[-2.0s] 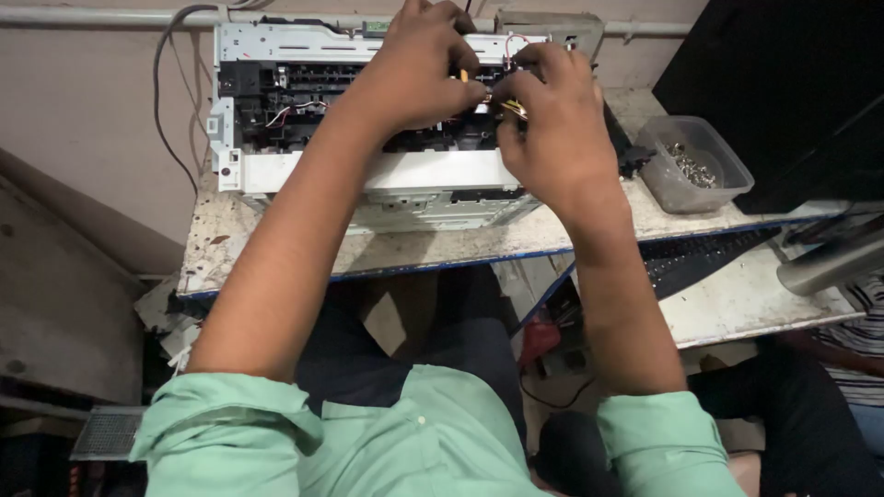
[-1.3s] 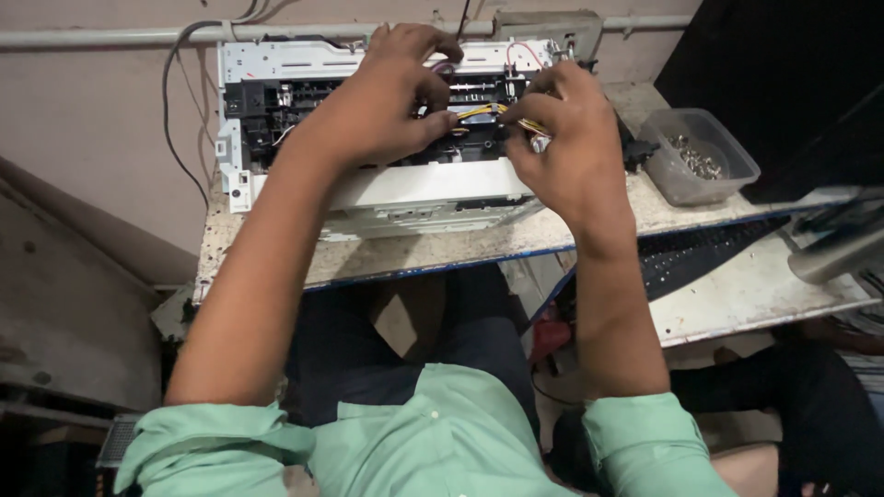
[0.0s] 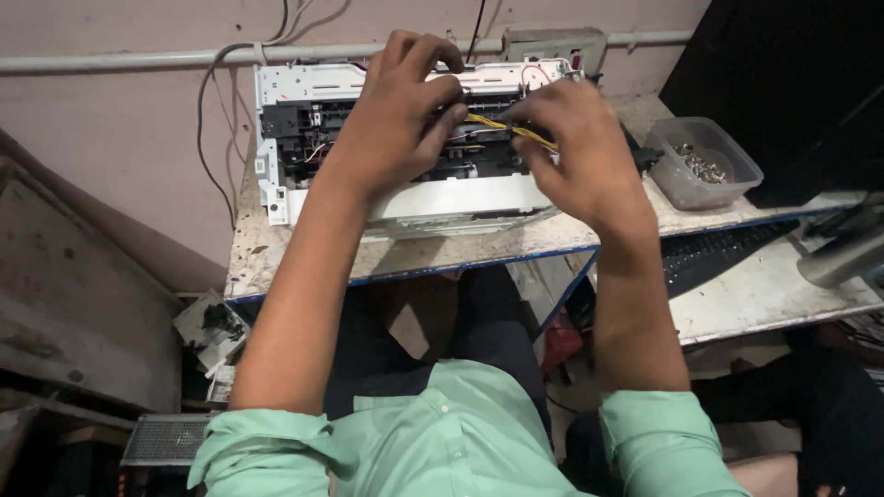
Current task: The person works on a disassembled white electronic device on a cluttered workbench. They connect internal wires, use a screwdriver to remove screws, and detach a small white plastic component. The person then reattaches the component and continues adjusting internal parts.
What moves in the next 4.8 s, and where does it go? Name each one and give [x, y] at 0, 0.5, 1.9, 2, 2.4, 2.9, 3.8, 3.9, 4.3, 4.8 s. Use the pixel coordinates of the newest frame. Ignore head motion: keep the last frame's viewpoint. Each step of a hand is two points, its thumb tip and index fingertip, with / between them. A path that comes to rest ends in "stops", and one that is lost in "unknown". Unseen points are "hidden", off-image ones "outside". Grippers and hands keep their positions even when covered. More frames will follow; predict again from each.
yellow wire bundle: [506, 127] [487, 105] [463, 120] [461, 117] [463, 111] [466, 108] [474, 110] [473, 109] [457, 124] [454, 122]
left hand: [463, 114]/[449, 103] [452, 113]/[440, 108] [443, 121]/[437, 101] [443, 124]/[433, 107] [443, 122]/[434, 103] [451, 113]/[442, 91] [450, 135]/[450, 121] [451, 137]/[452, 126] [430, 100]/[433, 89] [437, 119]/[439, 102]
right hand: [522, 145]/[517, 120] [485, 110]/[487, 95] [478, 109]/[468, 106] [479, 110]/[469, 106] [479, 106]/[472, 92] [487, 110]/[468, 102] [462, 138]/[463, 100] [463, 147]/[464, 107] [466, 134]/[461, 111] [460, 126]/[453, 111]

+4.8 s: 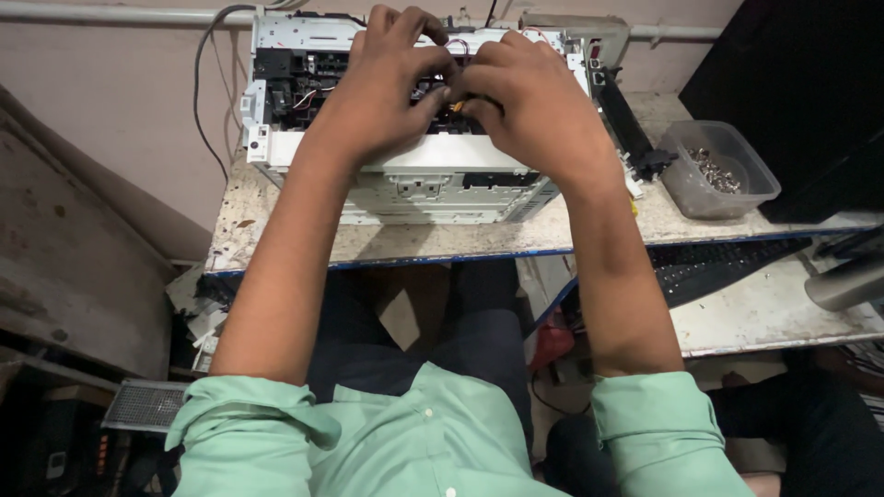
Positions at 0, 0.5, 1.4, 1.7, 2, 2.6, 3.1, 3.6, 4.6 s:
yellow wire bundle: [460, 105] [479, 89] [467, 93] [457, 84] [467, 77] [462, 89] [465, 91] [488, 83] [503, 85]
left hand: [443, 101]/[447, 82] [451, 99]/[450, 76] [451, 100]/[450, 59] [456, 104]/[448, 70] [458, 96]/[457, 64] [452, 97]/[451, 62] [449, 96]/[440, 77] [435, 91]/[463, 86] [447, 90]/[462, 73]
right hand: [466, 110]/[459, 93] [482, 91]/[475, 72] [481, 84]/[472, 79] [486, 73]/[485, 32] [494, 72]/[494, 42] [496, 77]/[502, 44] [493, 82]/[503, 56] [485, 84]/[491, 52] [490, 85]/[490, 31]

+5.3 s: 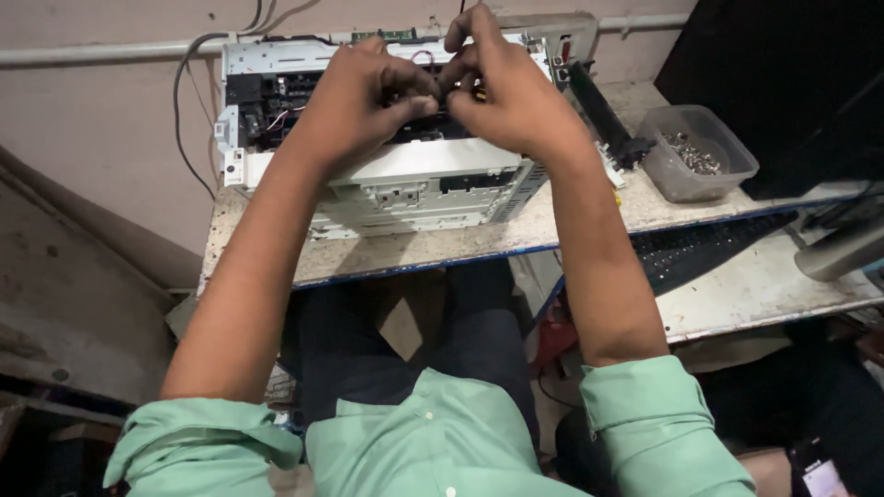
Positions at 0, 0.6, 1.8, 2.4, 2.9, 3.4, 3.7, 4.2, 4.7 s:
yellow wire bundle: [477, 95] [443, 98] [438, 105] [439, 105] [438, 106] [440, 100] [444, 97] stops
left hand: [433, 110]/[431, 96] [414, 67]/[421, 59] [403, 112]/[424, 43] [401, 110]/[409, 41] [404, 120]/[427, 45] [407, 116]/[420, 45] [402, 119]/[422, 50] [406, 121]/[424, 60] [411, 116]/[428, 58]
right hand: [453, 103]/[454, 38] [455, 90]/[456, 45] [445, 103]/[455, 58] [440, 104]/[452, 68] [450, 113]/[457, 78] [452, 107]/[457, 58] [454, 104]/[460, 60] [452, 105]/[459, 76] [464, 109]/[470, 99]

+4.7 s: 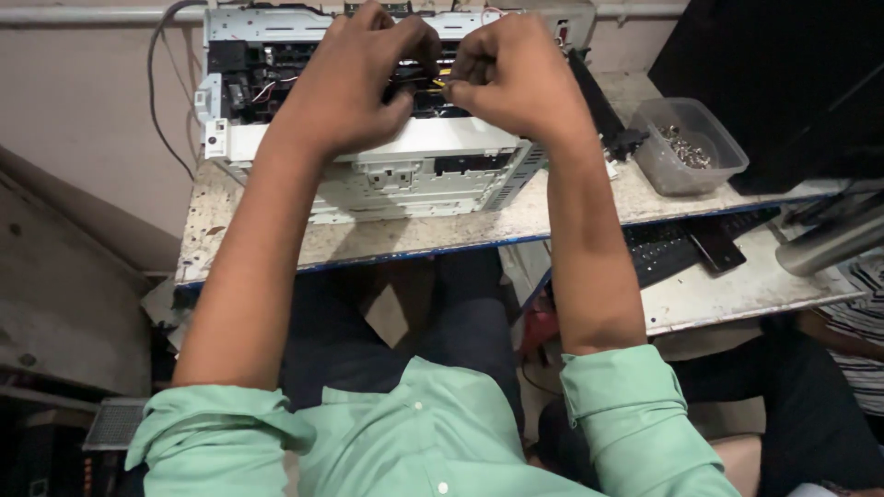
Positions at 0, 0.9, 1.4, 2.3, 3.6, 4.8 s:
yellow wire bundle: [442, 80] [456, 85] [490, 72] [443, 81] stops
left hand: [403, 96]/[423, 35] [435, 96]/[438, 76] [434, 94]/[443, 64] [426, 83]/[423, 62] [429, 85]/[434, 70] [430, 92]/[434, 38]
right hand: [459, 92]/[465, 82] [469, 90]/[479, 66] [452, 94]/[463, 59] [448, 91]/[445, 69] stops

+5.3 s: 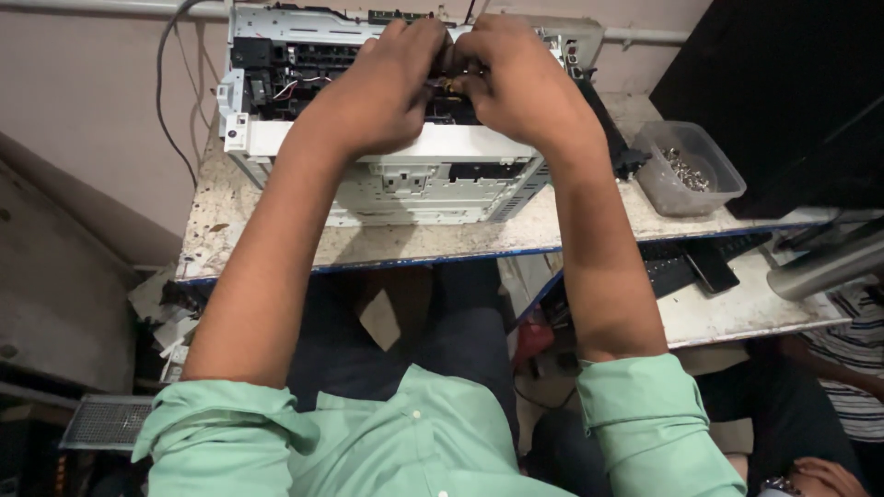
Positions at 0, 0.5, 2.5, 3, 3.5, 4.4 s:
white disassembled printer: [402, 113] [402, 113] [402, 113] [402, 113] [403, 124] [389, 131]
yellow wire bundle: [450, 86] [449, 93] hidden hidden [402, 43] [402, 43]

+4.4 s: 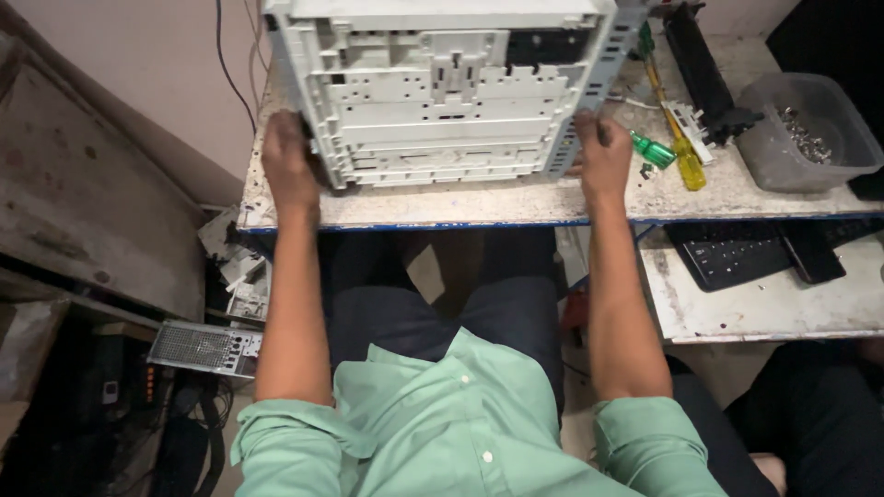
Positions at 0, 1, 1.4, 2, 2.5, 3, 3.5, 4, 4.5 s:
white disassembled printer: [449, 76] [407, 81] [400, 88] [411, 83] [404, 73] [408, 65] [408, 65] [403, 62] [402, 58]
green-handled screwdriver: [638, 142] [638, 142] [638, 142] [654, 127] [552, 172] [552, 148] [559, 138] [551, 129] [555, 122]
left hand: [285, 103]/[301, 115] [244, 114]/[254, 112] [239, 121]/[247, 114] [283, 161]/[265, 158] [379, 69]/[369, 13] [408, 53]/[404, 14] [444, 60]/[407, 6] stops
right hand: [582, 107]/[571, 125] [534, 122]/[546, 131] [562, 129]/[573, 127] [671, 141]/[681, 138] [550, 191]/[576, 177] [543, 155]/[562, 141] [550, 152]/[570, 137] [543, 141]/[565, 122] [546, 137]/[568, 118]

